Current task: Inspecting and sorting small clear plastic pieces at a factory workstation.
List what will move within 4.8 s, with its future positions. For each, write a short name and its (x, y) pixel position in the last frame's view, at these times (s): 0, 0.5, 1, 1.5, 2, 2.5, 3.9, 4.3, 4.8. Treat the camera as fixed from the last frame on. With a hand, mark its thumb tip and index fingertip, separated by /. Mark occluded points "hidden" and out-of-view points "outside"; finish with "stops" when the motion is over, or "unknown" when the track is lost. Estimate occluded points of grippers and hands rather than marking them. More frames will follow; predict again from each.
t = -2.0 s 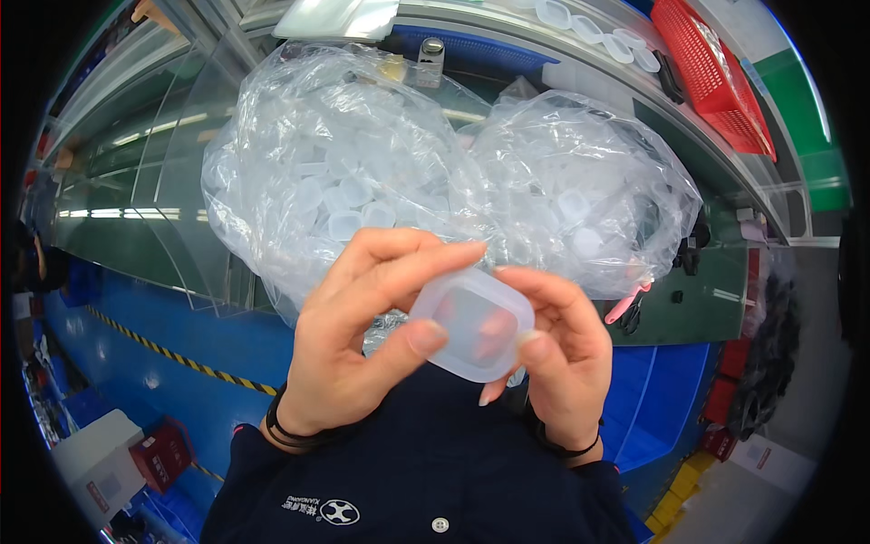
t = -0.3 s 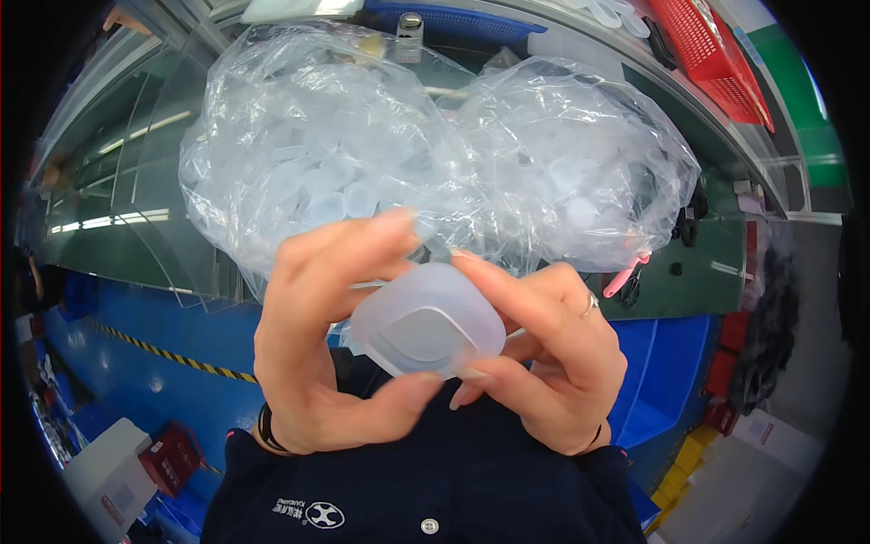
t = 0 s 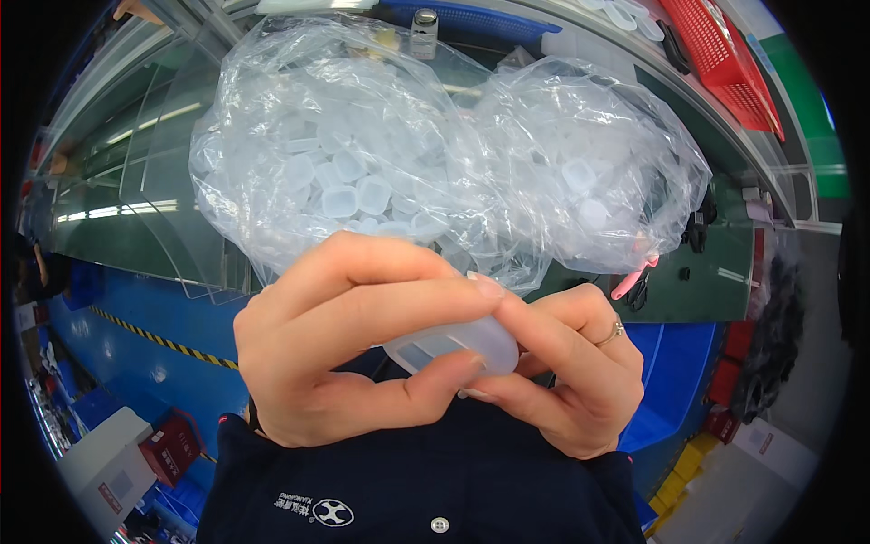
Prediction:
translucent plastic case: (455, 345) (459, 344) (486, 325) (542, 298) (499, 298) (487, 332) (558, 394) (552, 392) (562, 405)
translucent plastic case: hidden hidden hidden hidden hidden (403, 230) (482, 343) (483, 336) (511, 345)
translucent plastic case: hidden hidden hidden hidden hidden (326, 260) (363, 337) (366, 348) (359, 347)
left hand: (451, 356)/(466, 288) (443, 360)/(457, 268) (470, 393)/(440, 220) (366, 209)/(363, 201) (379, 215)/(376, 173) (362, 226)/(350, 182) (443, 340)/(422, 223) (467, 431)/(439, 248) (387, 296)/(408, 287)
right hand: (475, 384)/(489, 301) (476, 381)/(490, 299) (527, 376)/(588, 214) (571, 300)/(559, 231) (514, 279)/(492, 249) (452, 298)/(446, 258) (524, 391)/(515, 254) (506, 390)/(514, 278) (534, 396)/(539, 271)

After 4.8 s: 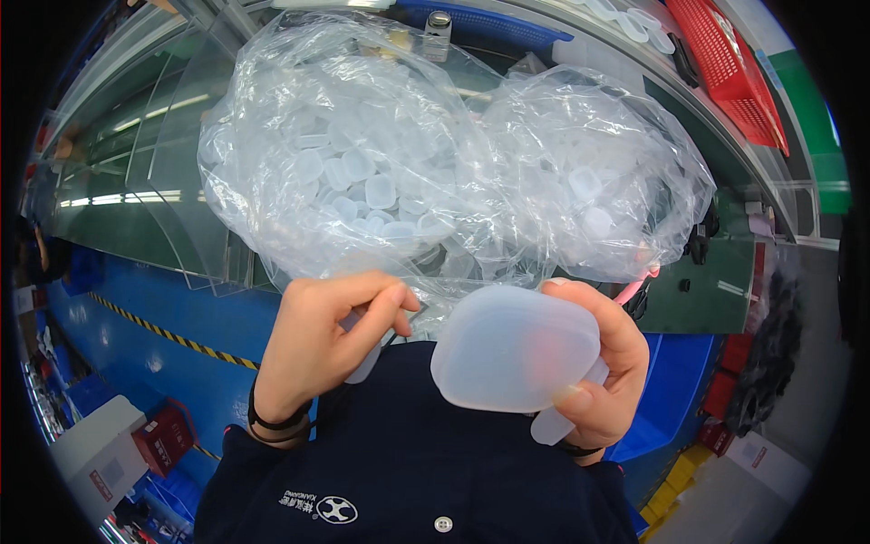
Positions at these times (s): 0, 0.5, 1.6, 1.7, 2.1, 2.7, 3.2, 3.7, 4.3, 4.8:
translucent plastic case: (564, 408) (521, 399) (544, 447) (549, 446) (558, 411) (516, 424) (515, 430) (498, 432) (498, 460) hidden
translucent plastic case: (515, 348) (470, 337) (467, 392) (472, 391) (512, 352) (545, 350) (536, 328) (518, 349) (499, 377) hidden
translucent plastic case: (362, 347) (387, 385) (376, 433) (380, 432) (396, 405) (390, 436) (323, 397) (290, 374) (310, 395) (332, 384)
left hand: (392, 297)/(412, 288) (473, 358)/(458, 270) (426, 413)/(432, 289) (429, 408)/(435, 286) (451, 375)/(400, 218) (427, 378)/(451, 353) (515, 422)/(506, 380) (283, 329)/(278, 325) (315, 345)/(301, 301) (355, 341)/(361, 316)
right hand: (536, 399)/(545, 276) (492, 389)/(502, 287) (547, 450)/(504, 345) (569, 459)/(505, 345) (510, 448)/(540, 261) (532, 415)/(602, 251) (526, 402)/(591, 250) (525, 415)/(544, 256) (539, 425)/(519, 278) (599, 166)/(611, 150)

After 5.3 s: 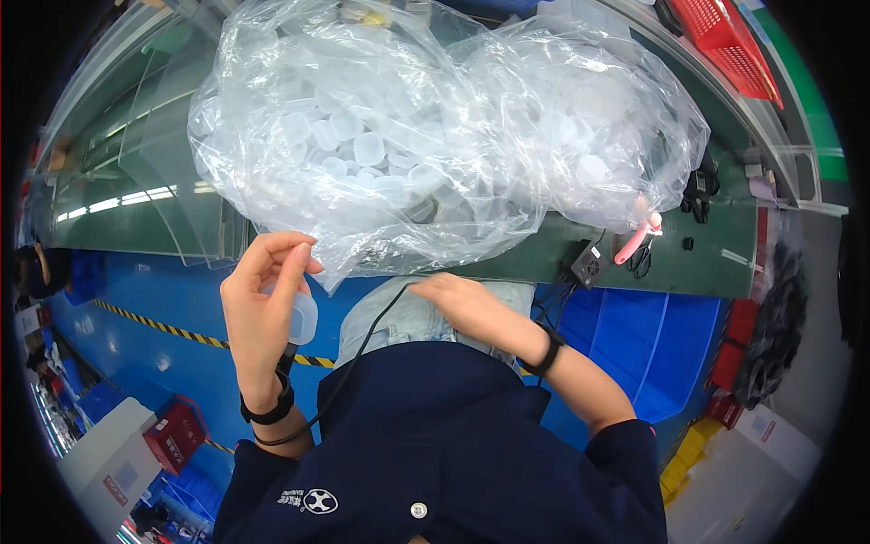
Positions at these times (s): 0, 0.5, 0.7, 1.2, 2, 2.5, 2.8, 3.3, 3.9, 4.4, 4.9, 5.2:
translucent plastic case: (298, 316) (312, 310) (334, 296) (353, 273) hidden hidden hidden (244, 204) (334, 253) (331, 272) (357, 263) (337, 252)
translucent plastic case: hidden hidden hidden hidden hidden hidden hidden (289, 99) (433, 169) (461, 178) (467, 182) (470, 173)
black cable: (377, 321) (411, 325) (436, 340) (463, 322) (325, 252) (362, 286) (345, 222) (386, 266) stops
left hand: (306, 251)/(309, 245) (324, 244)/(334, 237) (351, 229)/(360, 222) (379, 204)/(390, 200) (331, 147)/(334, 140) (367, 148)/(368, 125) (369, 156)/(373, 135) (307, 125)/(283, 67) (363, 203)/(381, 154) (417, 294)/(368, 104) (400, 237)/(405, 147) (373, 221)/(361, 114)
right hand: (437, 301)/(418, 286) (479, 297)/(469, 287) (521, 317)/(510, 306) (584, 317)/(578, 306) (395, 288)/(380, 263) (427, 268)/(415, 258) (424, 282)/(415, 263) (421, 234)/(407, 199) (486, 223)/(492, 104) (518, 256)/(535, 113) (529, 235)/(517, 116) (516, 274)/(539, 104)

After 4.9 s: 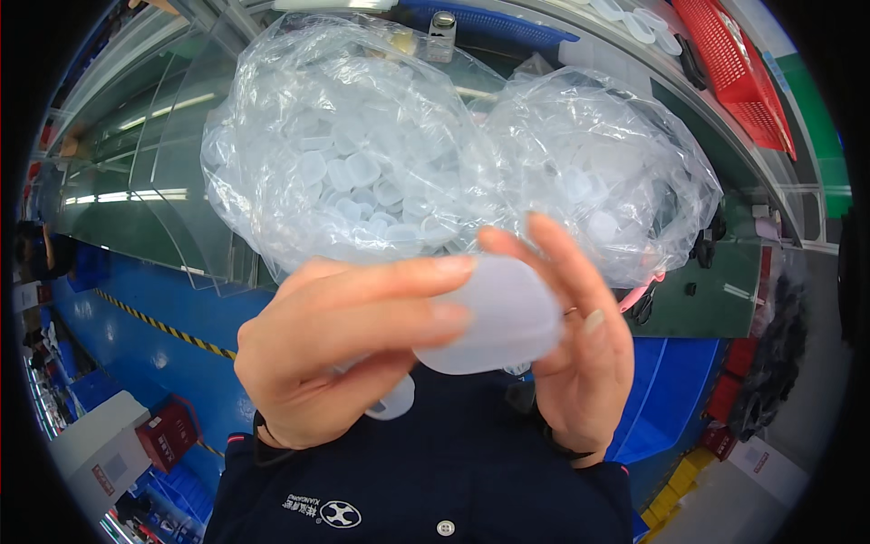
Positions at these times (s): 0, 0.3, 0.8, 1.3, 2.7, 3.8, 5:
translucent plastic case: (385, 392) (372, 402) (389, 387) (357, 343) (490, 355) hidden hidden
translucent plastic case: (487, 314) (491, 319) (481, 324) (534, 351) (532, 434) hidden hidden
left hand: (421, 357)/(431, 287) (401, 364)/(389, 257) (479, 381)/(422, 252) (294, 222)/(356, 213) (407, 376)/(398, 266) (367, 190)/(360, 158) (395, 269)/(409, 199)
right hand: (536, 364)/(541, 230) (521, 400)/(565, 223) (519, 412)/(567, 234) (529, 341)/(537, 284) (511, 405)/(545, 242) (613, 173)/(622, 150) (465, 295)/(470, 225)

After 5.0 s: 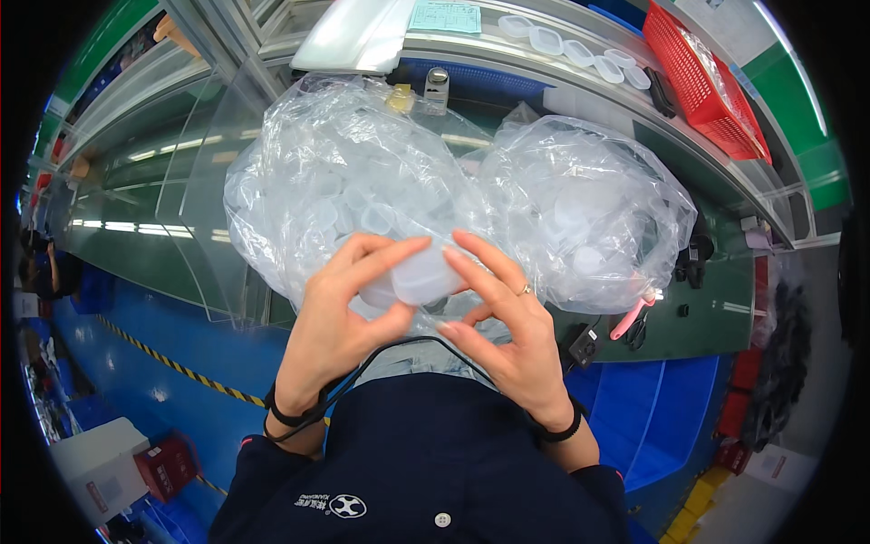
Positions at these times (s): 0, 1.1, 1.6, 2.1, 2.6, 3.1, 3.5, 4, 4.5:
translucent plastic case: (428, 272) (476, 342) (462, 345) (472, 334) (496, 382) (515, 405) (513, 412) (525, 405) (519, 412)
translucent plastic case: (377, 287) (387, 388) (373, 384) (388, 356) (432, 313) (467, 334) (485, 349) (455, 335) (470, 352)
left hand: (403, 297)/(413, 240) (412, 369)/(420, 259) (397, 365)/(380, 286) (390, 302)/(397, 252) (361, 276)/(418, 223) (441, 407)/(402, 252) (449, 415)/(415, 282) (427, 380)/(417, 345) (413, 412)/(403, 321)
right hand: (460, 315)/(462, 257) (538, 376)/(512, 310) (506, 412)/(534, 274) (513, 379)/(529, 288) (475, 338)/(476, 314) (491, 386)/(494, 308) (496, 390)/(504, 323) (499, 384)/(506, 292) (504, 399)/(508, 297)

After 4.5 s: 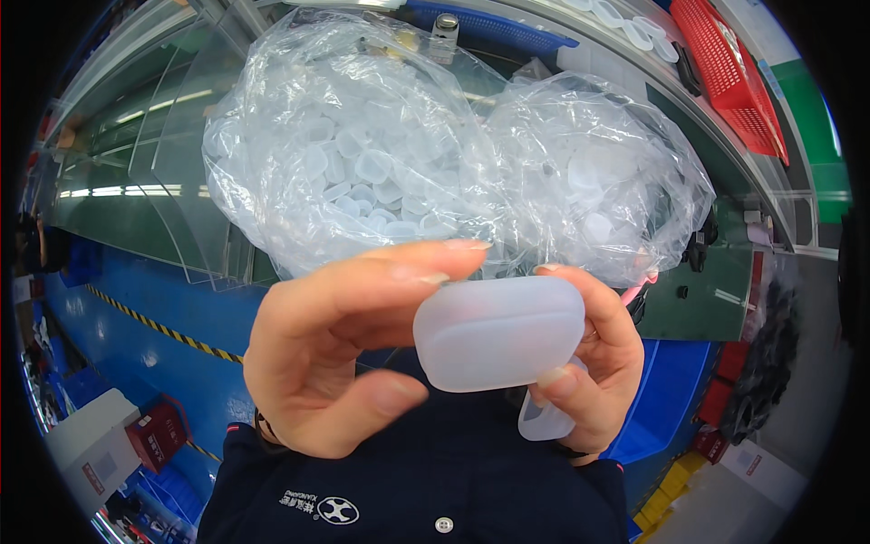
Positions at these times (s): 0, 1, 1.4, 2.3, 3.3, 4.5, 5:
translucent plastic case: hidden hidden hidden (461, 253) (510, 329) (495, 321) (503, 335)
translucent plastic case: hidden hidden hidden (366, 306) (346, 356) (338, 367) (358, 356)
left hand: (424, 413)/(417, 292) (364, 193)/(363, 154) (367, 185)/(376, 161) (390, 307)/(405, 184) (448, 409)/(422, 246) (434, 369)/(434, 308) (451, 385)/(419, 263)
right hand: (531, 389)/(542, 262) (586, 169)/(595, 148) (576, 219)/(577, 191) (491, 288)/(491, 231) (534, 394)/(579, 263) (548, 404)/(555, 229) (542, 425)/(619, 228)

